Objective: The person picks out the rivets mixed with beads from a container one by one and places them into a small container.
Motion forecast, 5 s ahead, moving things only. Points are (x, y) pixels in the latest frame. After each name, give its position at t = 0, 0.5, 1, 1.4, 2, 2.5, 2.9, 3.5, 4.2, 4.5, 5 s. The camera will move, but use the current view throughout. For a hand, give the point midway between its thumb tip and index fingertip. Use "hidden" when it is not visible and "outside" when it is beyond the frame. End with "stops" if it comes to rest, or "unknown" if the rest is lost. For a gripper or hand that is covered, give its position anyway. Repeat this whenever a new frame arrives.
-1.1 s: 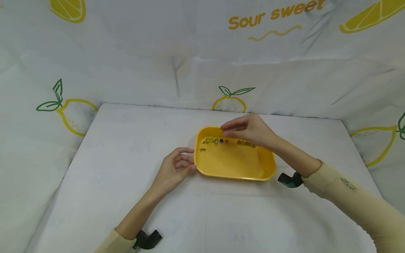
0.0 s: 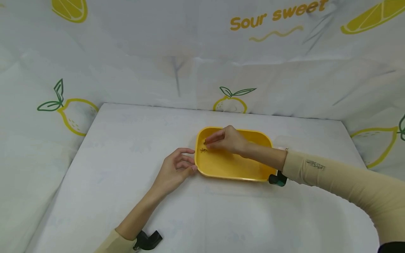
small metal rivet: (201, 150) (201, 150) (201, 150) (201, 150) (200, 151) (200, 151) (201, 150) (203, 148) (208, 143) (210, 141) (212, 138)
right hand: (211, 145) (210, 149) (208, 150) (206, 151) (205, 152) (205, 152) (205, 151) (209, 147) (215, 142) (217, 141) (219, 139)

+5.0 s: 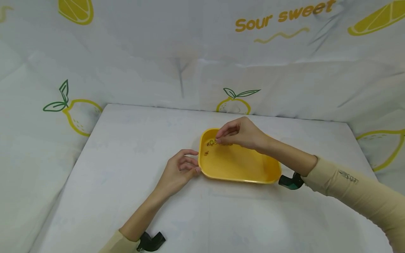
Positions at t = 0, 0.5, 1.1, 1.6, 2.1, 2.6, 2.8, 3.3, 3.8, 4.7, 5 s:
small metal rivet: (216, 139) (222, 137) (232, 134) (245, 132) (259, 129) (274, 131) (281, 132) (293, 138) (298, 139) (301, 142) (300, 143)
right hand: (222, 140) (228, 138) (239, 136) (252, 135) (267, 131) (281, 134) (289, 135) (300, 141) (306, 144) (309, 145) (310, 146)

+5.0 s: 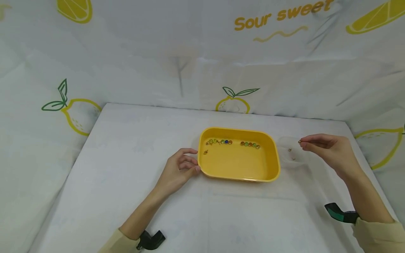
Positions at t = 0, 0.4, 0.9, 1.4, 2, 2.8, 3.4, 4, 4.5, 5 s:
small metal rivet: (299, 141) (299, 142) (286, 155) (286, 155) (286, 155) (286, 155) (286, 155) (286, 155) hidden hidden
right hand: (309, 145) (308, 145) (308, 145) (309, 145) (305, 140) (280, 133) (260, 135) (243, 137) (233, 139) (223, 141)

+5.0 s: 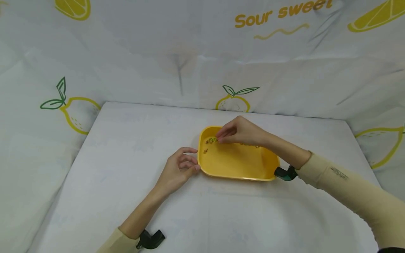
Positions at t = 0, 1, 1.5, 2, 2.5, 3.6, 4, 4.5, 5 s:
small metal rivet: (206, 150) (206, 150) (206, 150) (204, 151) hidden hidden hidden (206, 146) (208, 140)
right hand: (223, 140) (212, 151) (211, 152) (210, 152) (209, 153) (210, 153) (210, 151) (212, 145) (214, 140)

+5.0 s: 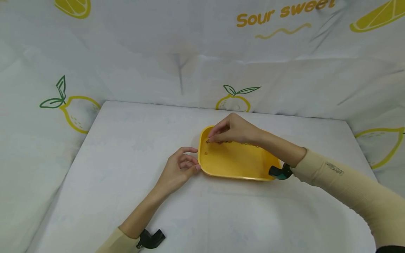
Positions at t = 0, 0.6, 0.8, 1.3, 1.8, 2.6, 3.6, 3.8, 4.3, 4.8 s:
small metal rivet: (209, 140) (217, 136) (220, 135) (234, 133) (255, 129) (282, 134) (297, 139) (296, 141) (296, 143) (297, 144)
right hand: (215, 140) (224, 138) (226, 137) (240, 136) (261, 132) (291, 136) (306, 142) (306, 143) stops

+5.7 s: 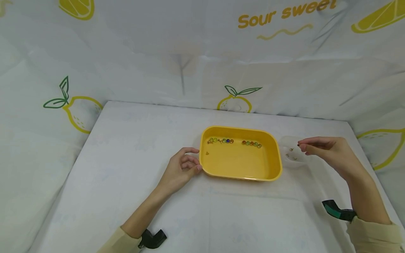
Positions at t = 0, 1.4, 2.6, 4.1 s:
right hand: (308, 147) (309, 144) (280, 135) (239, 137)

